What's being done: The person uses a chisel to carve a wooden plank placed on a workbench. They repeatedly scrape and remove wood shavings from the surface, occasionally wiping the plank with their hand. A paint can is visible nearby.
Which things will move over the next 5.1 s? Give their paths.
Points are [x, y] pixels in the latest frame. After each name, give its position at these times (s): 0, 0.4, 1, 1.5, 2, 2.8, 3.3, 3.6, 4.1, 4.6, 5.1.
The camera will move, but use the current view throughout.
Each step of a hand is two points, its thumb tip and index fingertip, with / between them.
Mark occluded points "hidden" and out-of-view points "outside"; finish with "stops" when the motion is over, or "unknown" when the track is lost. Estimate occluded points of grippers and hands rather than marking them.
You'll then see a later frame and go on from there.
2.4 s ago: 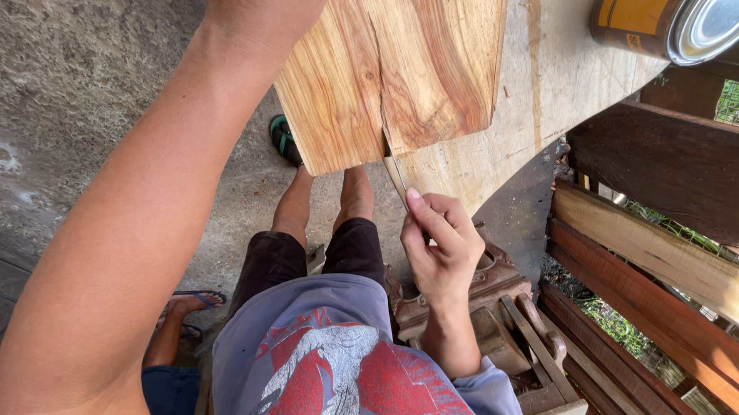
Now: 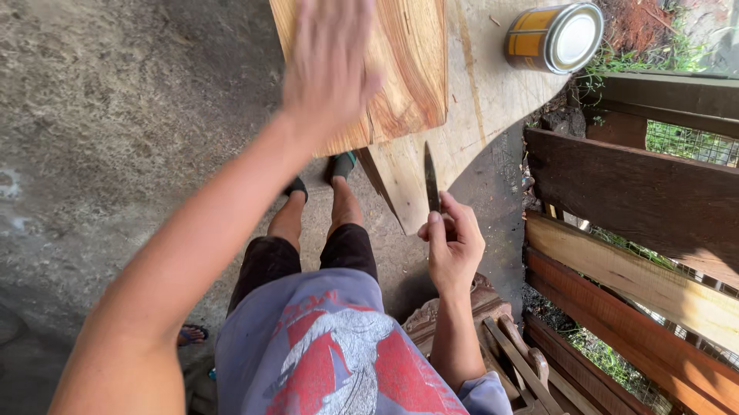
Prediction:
long light-brown wooden plank: [390, 63] [390, 63] [390, 63] [390, 63] [390, 63] outside outside outside outside outside outside
flat metal chisel blade: [432, 184] [435, 174] [389, 150] [414, 127] [394, 149] [306, 63] [297, 80] [297, 99] [237, 286] [202, 320] [263, 406]
left hand: [380, 61]/outside [347, 148]/[356, 108] [321, 132]/[345, 103] [322, 133]/[348, 107] [330, 144]/[340, 109] outside outside outside outside outside [351, 141]/[407, 110]
right hand: [436, 215]/[441, 197] [441, 202]/[444, 188] [400, 173]/[399, 156] [440, 146]/[432, 131] [414, 159]/[409, 148] [320, 105]/[339, 51] [321, 129]/[333, 76] [312, 147]/[336, 123] [226, 264]/[245, 286] [190, 307]/[216, 324] [282, 387]/[284, 389]

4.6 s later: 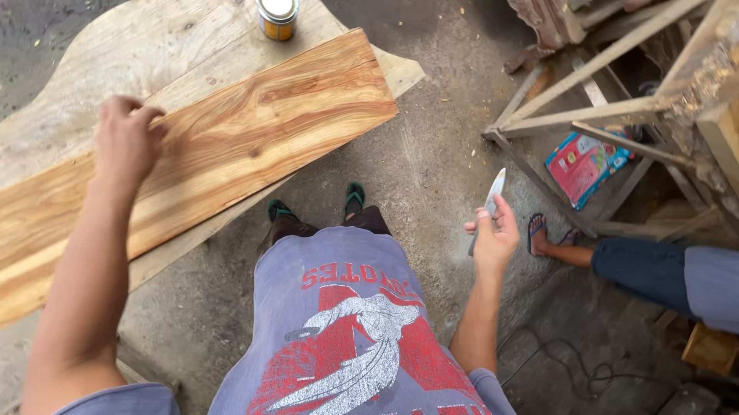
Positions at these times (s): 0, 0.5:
flat metal chisel blade: [491, 205] [559, 161]
left hand: [175, 122]/[170, 112] [363, 126]/[336, 89]
right hand: [481, 212]/[495, 197] [545, 149]/[550, 147]

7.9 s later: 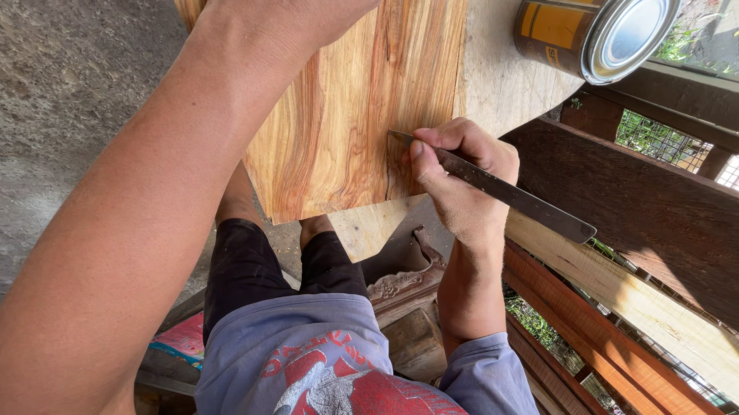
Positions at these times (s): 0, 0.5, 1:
flat metal chisel blade: [494, 187] [483, 212] [490, 208]
right hand: [421, 143]/[427, 140] [417, 176]/[424, 172] [452, 171]/[456, 163]

